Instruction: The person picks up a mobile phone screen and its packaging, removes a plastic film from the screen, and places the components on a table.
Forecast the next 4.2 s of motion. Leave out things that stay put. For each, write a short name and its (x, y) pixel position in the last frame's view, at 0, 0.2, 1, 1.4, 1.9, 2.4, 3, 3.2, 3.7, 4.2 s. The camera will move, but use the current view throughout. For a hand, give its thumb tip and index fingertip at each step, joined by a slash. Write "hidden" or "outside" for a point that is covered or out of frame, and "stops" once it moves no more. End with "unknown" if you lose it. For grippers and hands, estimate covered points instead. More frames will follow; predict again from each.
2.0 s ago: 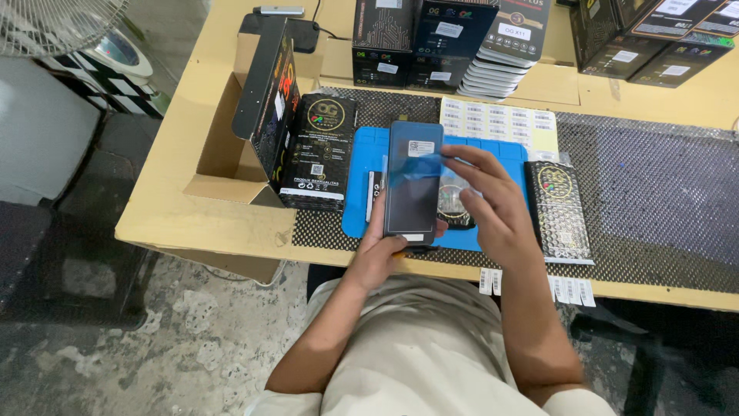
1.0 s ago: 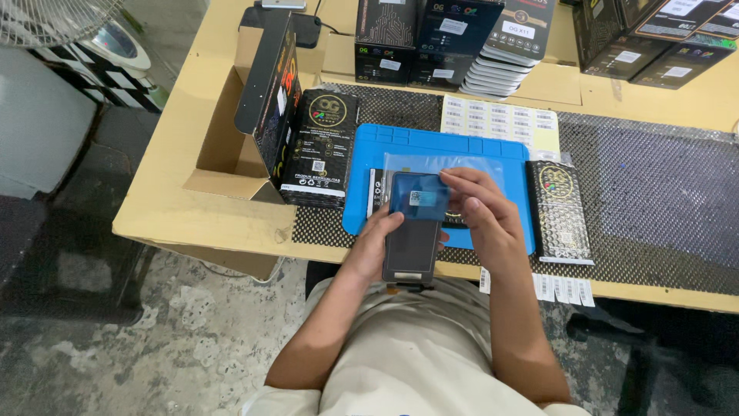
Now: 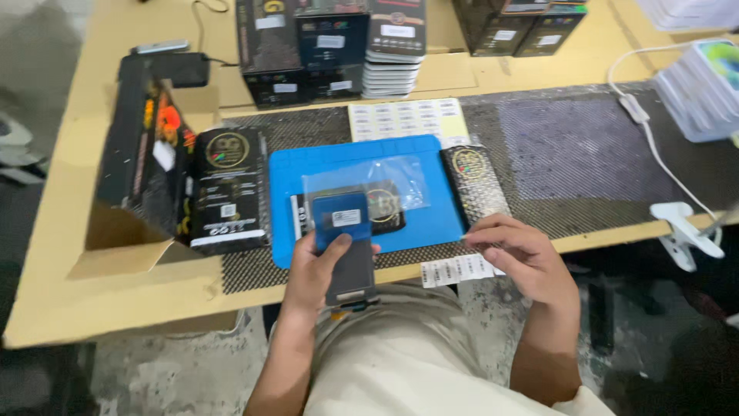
small white barcode sticker: (528, 257) (528, 257) (521, 257) (526, 235) (359, 252) (358, 246) (359, 246) (357, 245) (349, 243) (349, 237)
left hand: (360, 233)/(360, 240) (357, 233)/(357, 231) (346, 231)/(348, 219) (337, 226)/(346, 211) (343, 218)/(340, 242) (341, 222)/(345, 236) (345, 225)/(349, 236) (339, 225)/(349, 236) (329, 221)/(335, 229) (320, 225)/(320, 207)
right hand: (487, 246)/(468, 237) (544, 246)/(536, 253) (530, 260)/(525, 268) (526, 243)/(519, 259) (355, 252)/(364, 263) (355, 238)/(365, 251) (355, 236)/(367, 251) (353, 236)/(368, 250) (354, 252)/(388, 262) (367, 250)/(377, 238)

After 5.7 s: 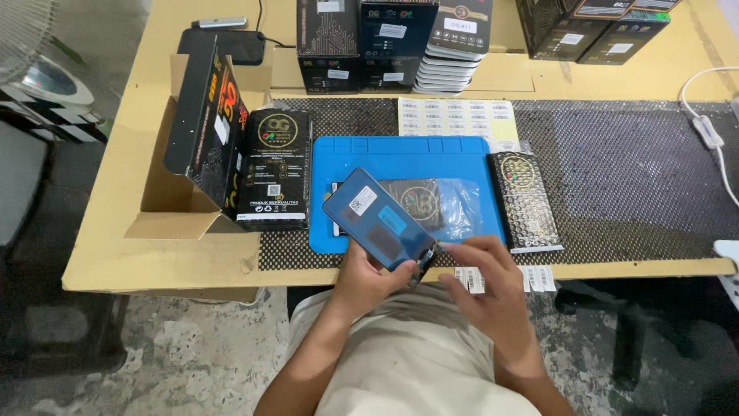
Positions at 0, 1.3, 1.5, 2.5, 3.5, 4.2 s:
phone screen with blue film: (379, 222) (582, 200) (575, 200) (557, 208) (506, 197) (506, 184)
clear plastic bag: (425, 206) (432, 201) (438, 242) (404, 268) (408, 294) (422, 284)
left hand: (417, 266)/(395, 220) (433, 211)/(434, 180) (446, 246)/(445, 224) (438, 252)/(437, 243) (446, 271)/(449, 245) (443, 273)/(446, 238)
right hand: (438, 275)/(448, 240) (561, 223)/(602, 198) (558, 222)/(600, 192) (542, 240)/(583, 194) (493, 224)/(520, 178) (493, 209)/(507, 175)

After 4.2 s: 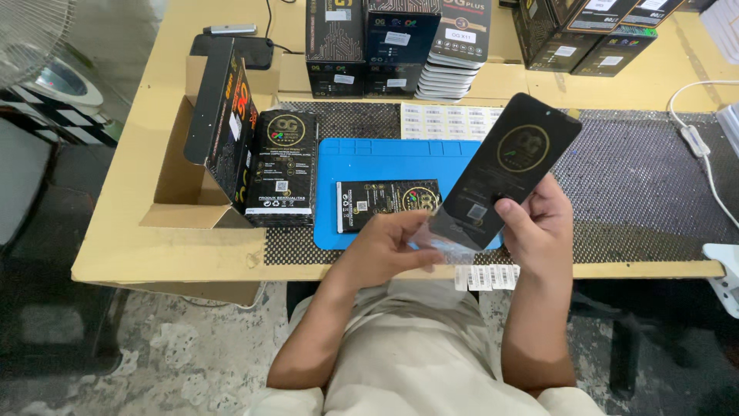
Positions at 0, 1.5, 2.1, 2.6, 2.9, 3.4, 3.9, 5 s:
phone screen with blue film: (506, 176) (424, 245) (434, 241) (460, 233) (472, 212) (424, 239) (427, 244) (431, 233)
clear plastic bag: (425, 272) (420, 252) (442, 229) (469, 222) (485, 201) (436, 231) (436, 238) (435, 224)
left hand: (445, 260)/(449, 227) (420, 221)/(439, 226) (430, 239)/(433, 197) (412, 247)/(413, 213) (415, 222)/(427, 211) (379, 202)/(387, 185) (380, 206)/(394, 191) (382, 224)/(382, 188)
right hand: (493, 200)/(507, 167) (433, 255)/(437, 191) (465, 216)/(467, 211) (507, 204)/(505, 196) (535, 203)/(533, 191) (487, 230)/(474, 207) (490, 224)/(480, 204) (489, 236)/(492, 197)

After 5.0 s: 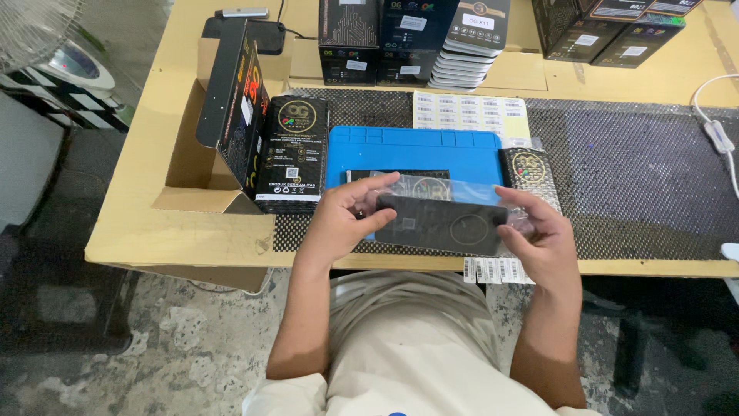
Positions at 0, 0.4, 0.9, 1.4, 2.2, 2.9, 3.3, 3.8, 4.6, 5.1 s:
phone screen with blue film: (441, 225) (447, 227) (456, 239) (505, 240) (531, 254) (527, 244) (502, 249) hidden hidden hidden
clear plastic bag: (446, 217) (451, 227) (463, 239) (508, 240) (536, 255) (534, 245) (517, 250) (521, 248) (535, 179) hidden
black OG bubble sleeve: (402, 186) (402, 186) (402, 186) (402, 186) (422, 218) (431, 224) (453, 232) (457, 242) (493, 207) (540, 187)
left hand: (392, 215)/(393, 179) (399, 222)/(396, 196) (410, 229)/(408, 205) (424, 210)/(411, 164) (425, 246)/(437, 196) (432, 262)/(448, 199) (441, 275)/(463, 201) (454, 283)/(479, 213) (480, 243)/(459, 173) (503, 244)/(495, 181)
right hand: (500, 231)/(505, 191) (491, 234)/(499, 207) (500, 245)/(514, 203) (555, 246)/(545, 243) (587, 249)/(578, 243) (573, 237)/(563, 240) (517, 253)/(504, 224) (485, 258)/(480, 233) (472, 295)/(465, 249) (544, 231)/(556, 201)

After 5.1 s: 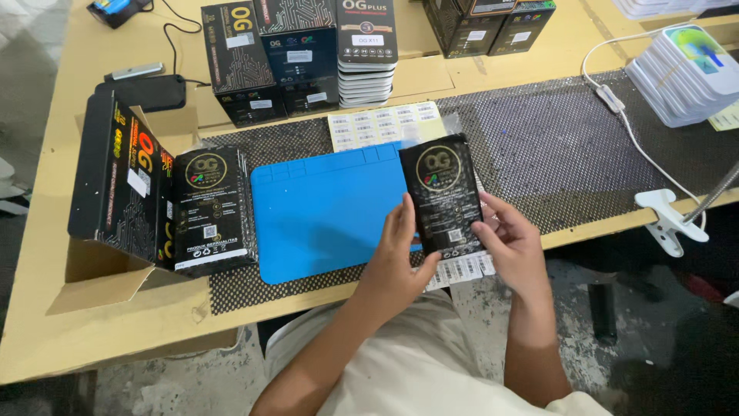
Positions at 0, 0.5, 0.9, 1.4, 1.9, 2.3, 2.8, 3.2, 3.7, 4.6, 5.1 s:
black OG bubble sleeve: (443, 198) (461, 190) (468, 188) (467, 186) (465, 188) (464, 190) (468, 189) (469, 191) (464, 198) stops
black OG bubble sleeve: (209, 207) (209, 207) (209, 207) (209, 207) (209, 207) (209, 207) (209, 207) (209, 207) (209, 207) (226, 215) (272, 240)
left hand: (434, 252)/(412, 194) (474, 248)/(452, 200) (474, 241)/(456, 198) (468, 237)/(456, 203) (467, 240)/(456, 206) (465, 243)/(455, 207) (463, 242)/(458, 205) (462, 245)/(458, 207) (315, 277)/(311, 237) (225, 280)/(225, 269) (230, 289)/(236, 282)
right hand: (473, 227)/(477, 197) (492, 203)/(493, 192) (498, 204)/(500, 192) (489, 213)/(498, 200) (487, 218)/(496, 200) (478, 220)/(479, 199) (476, 217)/(482, 195) (482, 221)/(488, 199) (341, 272)/(326, 236) (273, 303)/(260, 250) (289, 281)/(293, 222)

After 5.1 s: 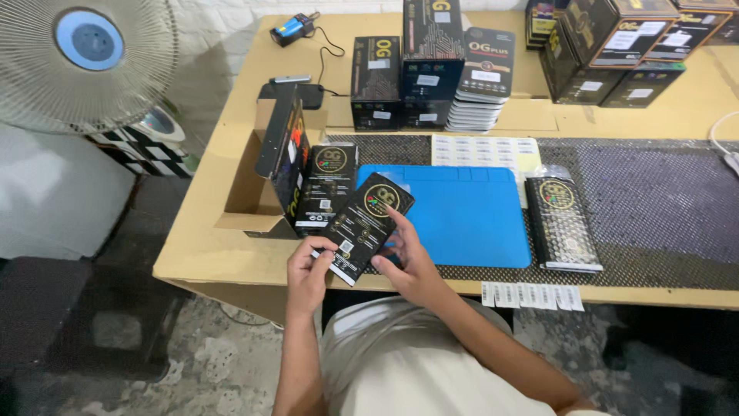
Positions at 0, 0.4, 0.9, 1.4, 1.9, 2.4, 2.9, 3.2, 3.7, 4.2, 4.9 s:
black OG bubble sleeve: (364, 228) (368, 227) (368, 222) (375, 245) (406, 254) (467, 248) (428, 215) (420, 210) stops
blue phone screen in clear bag: hidden hidden hidden hidden hidden (544, 257) (583, 232) (514, 260) (474, 243) (469, 241) (467, 240)
left hand: (330, 251)/(336, 247) (327, 251)/(331, 235) (324, 252)/(325, 233) (320, 254)/(310, 218) (382, 295)/(354, 235) (439, 275)/(440, 217) (425, 244)/(406, 208) (420, 249)/(434, 226) (446, 285)/(452, 284) (440, 285)/(446, 272) (438, 281)/(445, 276)
right hand: (376, 259)/(391, 211) (385, 257)/(389, 215) (394, 253)/(412, 205) (421, 248)/(422, 211) (459, 249)/(434, 217) (571, 257)/(554, 268) (654, 245)/(629, 236) (580, 229)/(560, 242) (504, 217)/(493, 200) (483, 216)/(489, 208) (517, 229)/(505, 213)

